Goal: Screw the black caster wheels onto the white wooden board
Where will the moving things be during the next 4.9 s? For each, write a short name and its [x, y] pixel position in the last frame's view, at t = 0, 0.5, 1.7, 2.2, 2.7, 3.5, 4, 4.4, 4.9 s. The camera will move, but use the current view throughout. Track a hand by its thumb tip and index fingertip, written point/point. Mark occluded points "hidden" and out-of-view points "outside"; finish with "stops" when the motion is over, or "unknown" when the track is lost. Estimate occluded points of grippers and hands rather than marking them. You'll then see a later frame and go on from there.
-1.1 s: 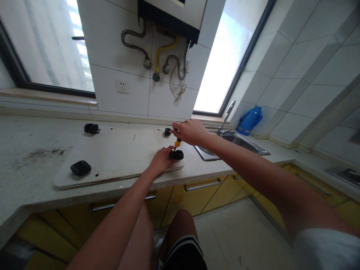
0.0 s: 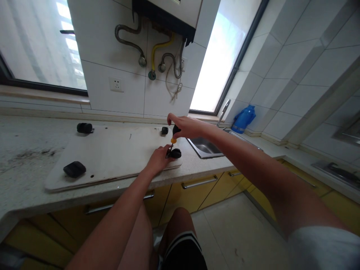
right hand: [169, 137]/[170, 125] [168, 138]/[174, 128] [168, 134]/[179, 128] [168, 134]/[177, 128] [168, 133]/[175, 129] [165, 132]/[174, 128] [160, 133]/[170, 126] [159, 132]/[169, 126] [168, 130]/[171, 123]

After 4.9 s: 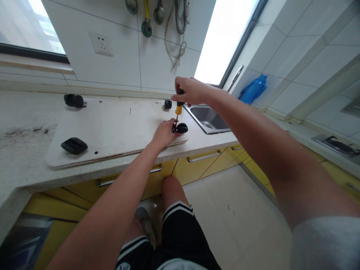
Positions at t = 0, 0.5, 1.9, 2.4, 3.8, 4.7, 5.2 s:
yellow and black screwdriver: [179, 107] [181, 107] [181, 105] [180, 103] [185, 104] stops
left hand: [181, 134]/[178, 123] [181, 134]/[178, 121] [178, 131]/[183, 126] [182, 131]/[183, 126] [185, 120]/[183, 117] stops
right hand: [174, 102]/[177, 92] [176, 107]/[175, 96] [178, 89]/[172, 87] [183, 88]/[177, 79] [192, 96]/[180, 93] [194, 94]/[181, 93] [192, 95]/[183, 95]

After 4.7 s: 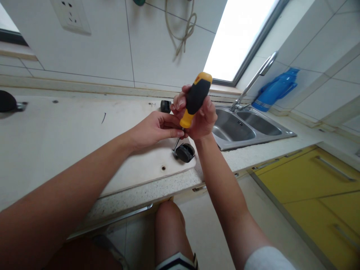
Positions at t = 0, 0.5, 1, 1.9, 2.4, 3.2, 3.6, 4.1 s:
yellow and black screwdriver: [191, 110] [193, 109] [192, 110] [180, 104] [174, 113] [193, 119] [194, 119] [187, 115]
left hand: [190, 138]/[189, 130] [191, 139]/[188, 131] [190, 138]/[187, 130] [185, 139]/[182, 133] [180, 149]/[181, 141] [181, 150]/[187, 144] [185, 151]/[188, 142] [185, 149]/[186, 141]
right hand: [210, 93]/[185, 89] [209, 94]/[189, 93] [210, 98]/[187, 89] [213, 84]/[188, 86] [182, 109]/[176, 99] [206, 115]/[181, 110] [200, 124]/[179, 111] [195, 118]/[167, 109]

